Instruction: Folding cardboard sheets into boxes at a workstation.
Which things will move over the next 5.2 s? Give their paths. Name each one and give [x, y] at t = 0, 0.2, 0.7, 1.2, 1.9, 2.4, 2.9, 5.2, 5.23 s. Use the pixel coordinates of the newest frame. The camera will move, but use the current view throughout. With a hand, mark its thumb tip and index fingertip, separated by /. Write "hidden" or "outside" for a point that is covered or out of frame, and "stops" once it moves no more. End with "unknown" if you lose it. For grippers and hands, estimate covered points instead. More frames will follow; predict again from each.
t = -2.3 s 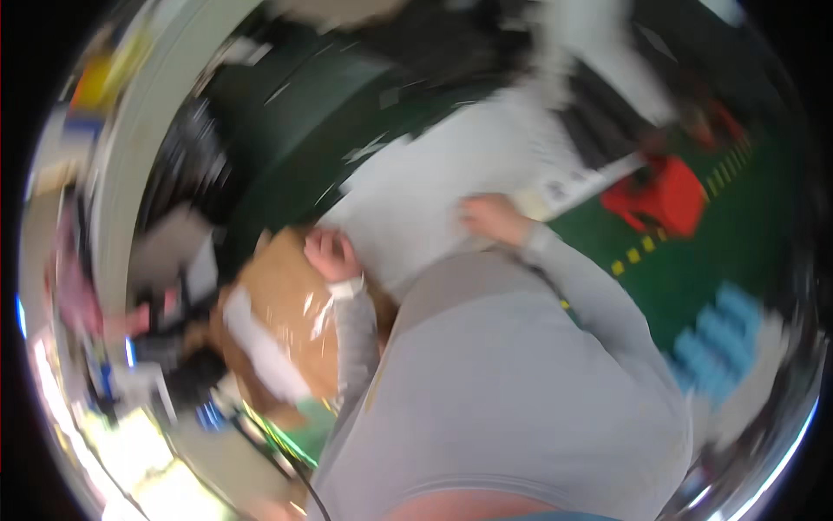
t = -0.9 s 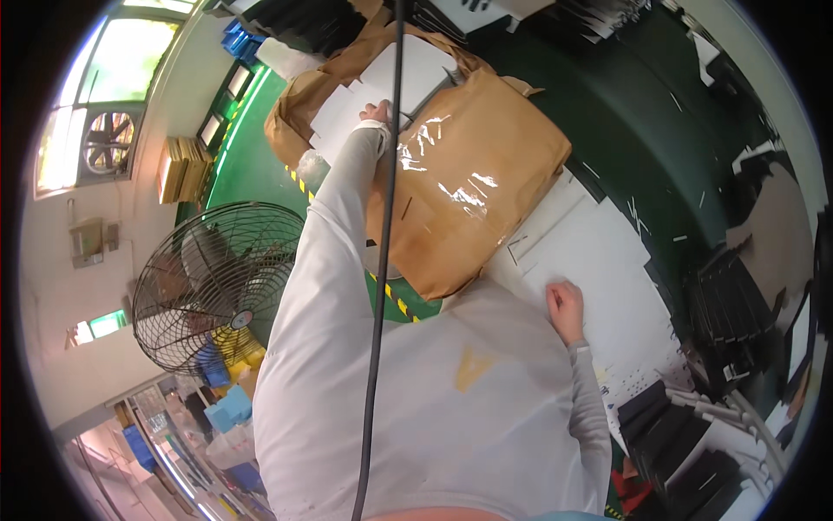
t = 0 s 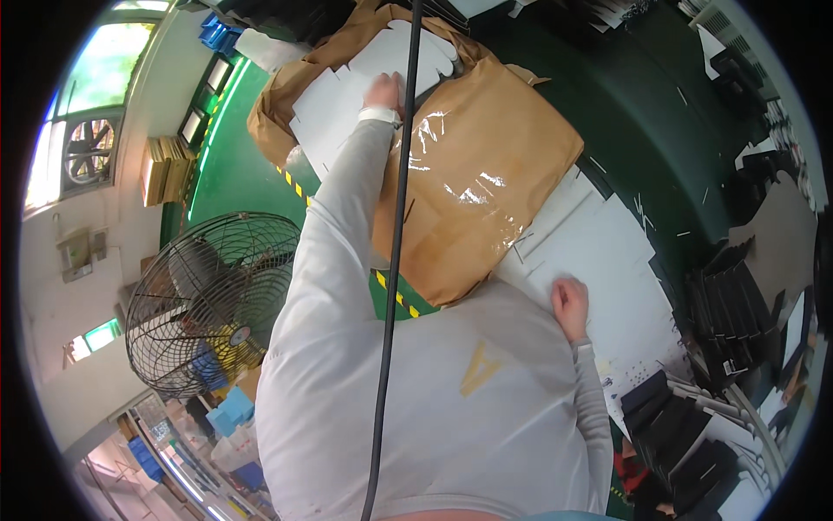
white and black cardboard box blank: [371, 86] [385, 78] [594, 197] [605, 286] [598, 278] [594, 287] [588, 286] [582, 276] [582, 276]
left hand: [412, 108]/[396, 75] [393, 102]/[384, 83] [560, 253]/[583, 238] [564, 283]/[592, 265] [570, 254]/[572, 226] [596, 237]/[600, 234] [598, 242]/[601, 239] [594, 249]/[596, 243] [587, 245]/[589, 238]
right hand: [557, 289]/[558, 290] [557, 288]/[558, 288] [573, 287]/[584, 259] [596, 349]/[610, 342] [633, 302]/[624, 298] [638, 288]/[630, 285] [641, 286]/[625, 281] [640, 262]/[624, 261] [640, 263]/[625, 262]

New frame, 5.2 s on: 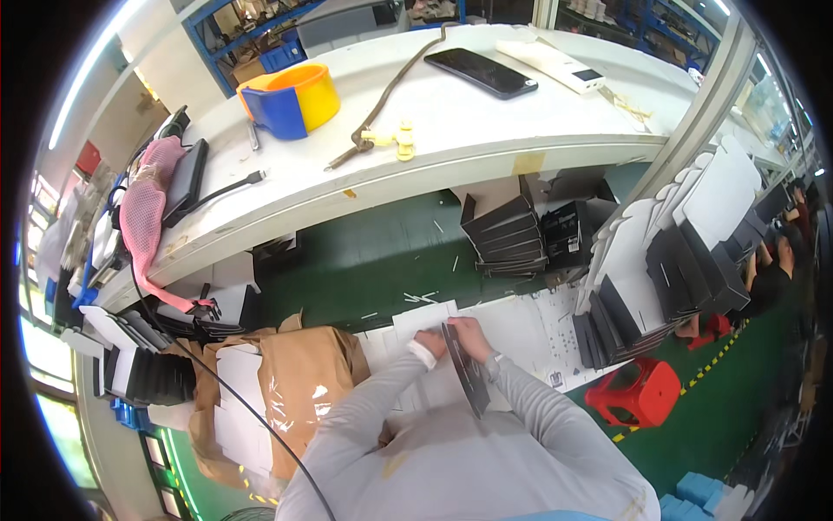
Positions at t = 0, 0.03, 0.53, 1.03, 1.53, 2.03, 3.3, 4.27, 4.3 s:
white and black cardboard box blank: [445, 370] [446, 370] [440, 375] [436, 370] [417, 326] [452, 361] [446, 385] stops
left hand: [444, 345]/[442, 340] [438, 349]/[436, 344] [421, 352]/[421, 351] [382, 375]/[382, 381] [387, 366]/[383, 381] [362, 371]/[362, 369] [422, 353]/[425, 350] [422, 362]/[432, 359] [422, 362]/[433, 359]
right hand: [452, 319]/[449, 331] [453, 319]/[450, 330] [455, 319]/[449, 330] [504, 347]/[508, 349] [487, 382]/[485, 379] [489, 353]/[496, 343] [477, 367]/[460, 357] stops

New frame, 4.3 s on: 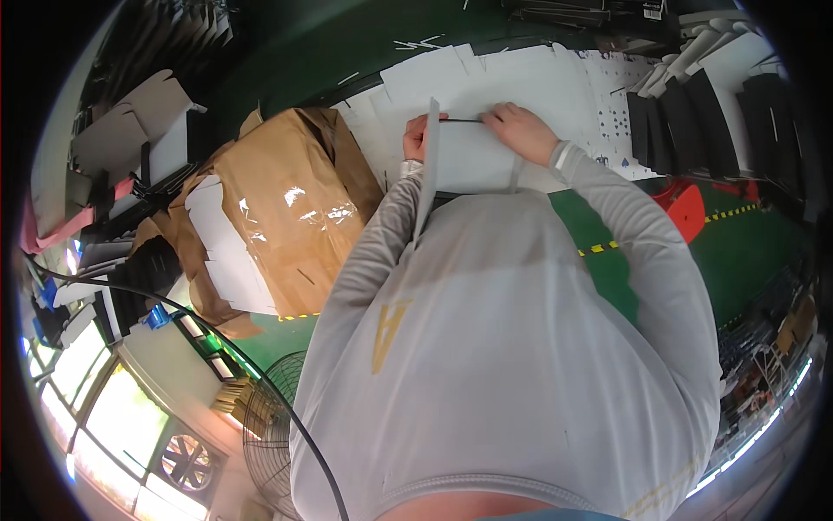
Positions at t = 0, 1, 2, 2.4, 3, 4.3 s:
white and black cardboard box blank: [471, 154] [418, 47] [408, 1] stops
white and black cardboard box blank: [534, 81] [534, 81] [484, 113] [441, 129] [465, 84] [471, 123]
left hand: [430, 126]/[444, 120] [400, 119]/[410, 118] [428, 140]/[398, 130] [380, 114]/[366, 116] [318, 129]/[318, 123] [442, 127]/[400, 117]
right hand: [500, 130]/[488, 118] [502, 59]/[509, 58] [458, 137]/[462, 105] [457, 121]/[458, 97] [510, 149]/[498, 136] [514, 112]/[509, 104]

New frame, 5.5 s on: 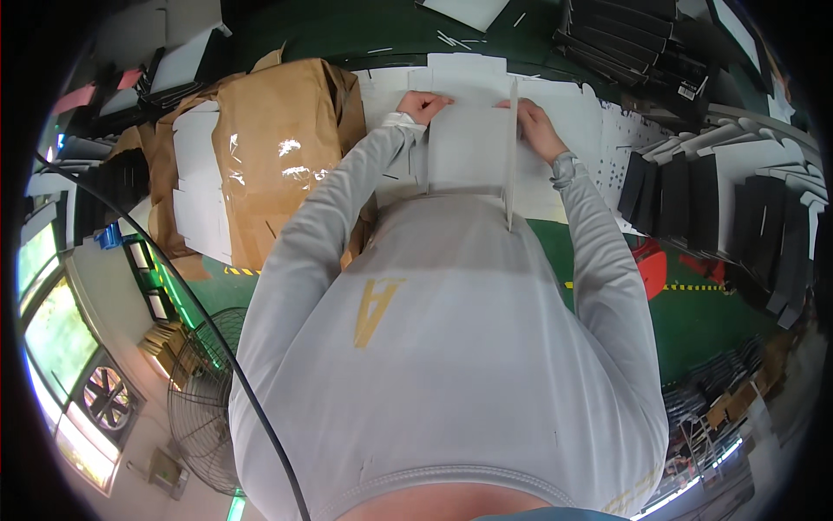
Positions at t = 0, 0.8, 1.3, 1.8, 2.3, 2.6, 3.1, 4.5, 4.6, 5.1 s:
white and black cardboard box blank: [469, 146] [465, 141] [475, 146] [471, 149] [469, 145] [466, 146] [467, 142] [467, 126] [466, 125] [481, 116]
left hand: [445, 101]/[450, 97] [441, 102]/[447, 77] [450, 104]/[429, 92] [454, 115]/[455, 98] [458, 110]/[453, 107] [438, 111]/[438, 105] [433, 108]/[428, 103] [425, 120]/[411, 125] [426, 126]/[414, 134] [393, 86]/[395, 91]
right hand: [517, 104]/[503, 109] [522, 95]/[509, 91] [533, 66]/[518, 103] [527, 67]/[519, 101] [514, 72]/[513, 104] [510, 72]/[509, 101] [510, 69]/[498, 92] [501, 162]/[513, 170] [504, 160]/[517, 173] [524, 132]/[537, 131]

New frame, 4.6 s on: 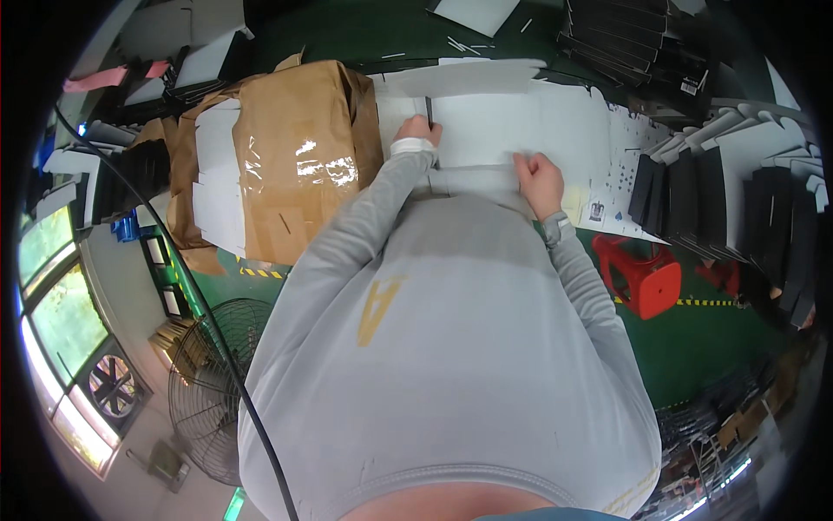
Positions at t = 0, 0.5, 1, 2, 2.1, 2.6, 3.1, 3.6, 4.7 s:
white and black cardboard box blank: [478, 128] [492, 119] [481, 153] [479, 165] [481, 165] [475, 164] [485, 165] [487, 158] [488, 31]
left hand: [439, 129]/[428, 137] [406, 88]/[408, 93] [461, 95]/[472, 107] [465, 119]/[470, 123] [461, 120]/[468, 126] [455, 112]/[469, 116] [468, 122]/[476, 123] [472, 118]/[482, 121] [232, 154]/[219, 148]
right hand: [515, 162]/[527, 175] [534, 134]/[547, 135] [526, 148]/[525, 138] [503, 159]/[505, 133] [509, 155]/[505, 130] [499, 144]/[499, 124] [513, 150]/[505, 133] [526, 148]/[516, 132] [528, 38]/[534, 36]

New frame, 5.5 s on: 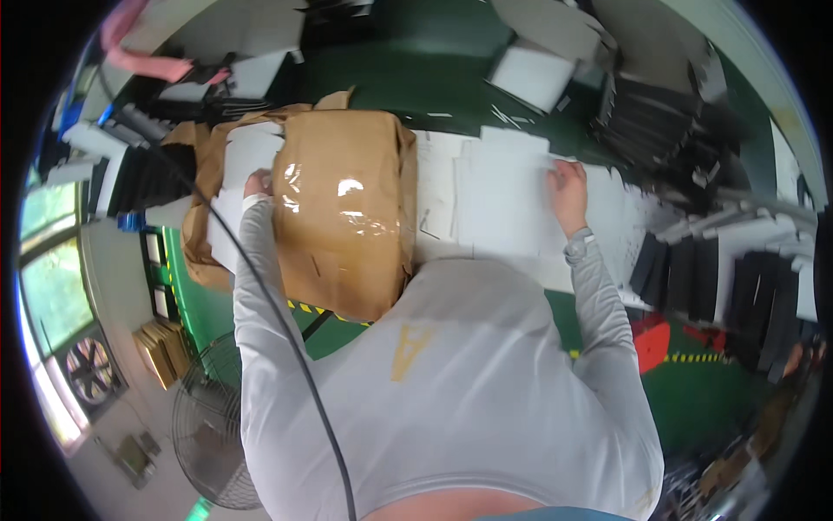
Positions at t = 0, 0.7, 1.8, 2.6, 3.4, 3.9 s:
white and black cardboard box blank: [510, 202] [510, 202] [534, 212] [502, 206] stops
left hand: [271, 175]/[266, 168] [498, 242]/[517, 210] [511, 244]/[528, 231] [484, 191]/[462, 176] [486, 165]/[491, 163] [498, 171]/[494, 171]
right hand: [555, 176]/[560, 166] [596, 248]/[624, 241] [558, 235]/[556, 224] [550, 220]/[545, 216] [564, 188]/[558, 185] [556, 185]/[551, 191]

